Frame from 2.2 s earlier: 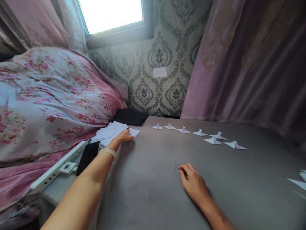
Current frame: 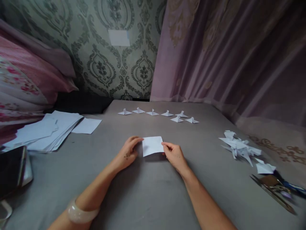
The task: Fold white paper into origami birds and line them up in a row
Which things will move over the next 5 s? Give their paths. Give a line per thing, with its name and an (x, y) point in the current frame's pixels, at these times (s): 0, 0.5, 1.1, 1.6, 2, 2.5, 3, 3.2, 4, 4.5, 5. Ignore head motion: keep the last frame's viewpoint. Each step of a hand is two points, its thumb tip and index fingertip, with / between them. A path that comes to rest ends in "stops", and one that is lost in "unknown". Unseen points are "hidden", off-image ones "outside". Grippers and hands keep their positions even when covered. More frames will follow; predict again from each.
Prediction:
left hand: (135, 152)/(143, 141) (142, 150)/(146, 149) (143, 146)/(141, 150) (142, 147)/(140, 148) (147, 159)/(153, 154) (144, 159)/(146, 158) (150, 151)/(152, 147) (151, 149)/(151, 148) (148, 145)/(150, 149) (146, 152)/(150, 151) (149, 149)/(149, 153)
right hand: (163, 147)/(160, 143) (164, 160)/(157, 150) (161, 147)/(161, 152) (161, 148)/(163, 152) (159, 154)/(151, 149) (163, 157)/(158, 151) (162, 153)/(159, 149) (160, 151)/(159, 141) (160, 151)/(153, 148) (157, 153)/(153, 153) (158, 149)/(159, 155)

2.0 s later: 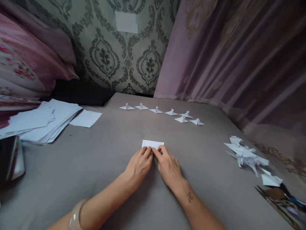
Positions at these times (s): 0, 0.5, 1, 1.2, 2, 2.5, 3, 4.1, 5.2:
left hand: (149, 159)/(154, 155) (145, 160)/(147, 158) (152, 152)/(154, 148) (153, 150)/(153, 149) (151, 146)/(152, 150) (148, 152)/(152, 152) (151, 150)/(150, 154) (151, 157)/(157, 151) (147, 152)/(150, 151)
right hand: (161, 156)/(153, 149) (166, 160)/(160, 152) (164, 155)/(162, 150) (163, 153)/(162, 142) (164, 153)/(155, 150) (160, 155)/(155, 154) (160, 150)/(161, 156) (160, 152)/(154, 146) (160, 155)/(156, 146)

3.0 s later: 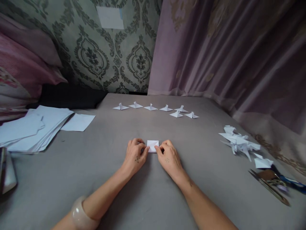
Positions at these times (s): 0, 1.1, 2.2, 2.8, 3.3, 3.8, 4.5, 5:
left hand: (148, 147)/(148, 151) (148, 154)/(154, 148) (144, 150)/(147, 148) (146, 148)/(147, 149) (146, 146)/(146, 148) (145, 146)/(144, 149) (145, 146)/(144, 149) (143, 146)/(141, 147)
right hand: (157, 147)/(158, 152) (156, 148)/(150, 143) (157, 151)/(152, 143) (154, 150)/(153, 147) (154, 146)/(154, 148) (153, 144)/(156, 148) (154, 144)/(156, 148) (158, 149)/(151, 148)

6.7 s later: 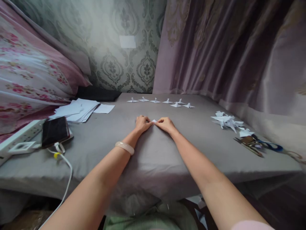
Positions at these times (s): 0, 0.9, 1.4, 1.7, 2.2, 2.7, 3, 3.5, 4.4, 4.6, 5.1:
white square paper sheet: (154, 121) (155, 122) (155, 122) (156, 121) (153, 117) (157, 113) (160, 112) (158, 113) (158, 115) (159, 113) (153, 114)
left hand: (153, 122)/(150, 123) (152, 122)/(150, 123) (152, 123)/(151, 122) (152, 123)/(151, 122) (152, 119)/(152, 118) (153, 111)/(156, 114) (159, 111)/(158, 110) (157, 113)/(156, 110) (163, 117)/(159, 110) (158, 110)/(156, 108) (152, 108)/(153, 111)
right hand: (154, 123)/(156, 124) (165, 122)/(162, 121) (171, 136)/(165, 131) (242, 227)/(233, 229) (172, 130)/(170, 132) (160, 109)/(156, 113) (163, 108)/(159, 112) (161, 110)/(158, 112) (159, 113)/(159, 115) (160, 112)/(160, 112) (156, 116)/(155, 115)

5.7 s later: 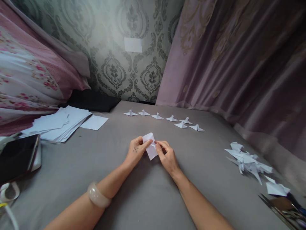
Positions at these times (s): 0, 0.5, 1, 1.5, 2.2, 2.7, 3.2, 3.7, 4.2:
left hand: (153, 140)/(151, 143) (154, 140)/(151, 142) (147, 143)/(143, 136) (154, 153)/(153, 149) (154, 155)/(154, 156) (154, 151)/(152, 153) (153, 150)/(152, 149) (153, 151)/(152, 149) (149, 151)/(151, 152)
right hand: (157, 146)/(154, 143) (159, 144)/(157, 146) (159, 149)/(158, 142) (163, 152)/(157, 150) (165, 158)/(159, 156) (164, 155)/(161, 156) (164, 154)/(163, 155) (164, 157)/(157, 156) (160, 161)/(155, 157)

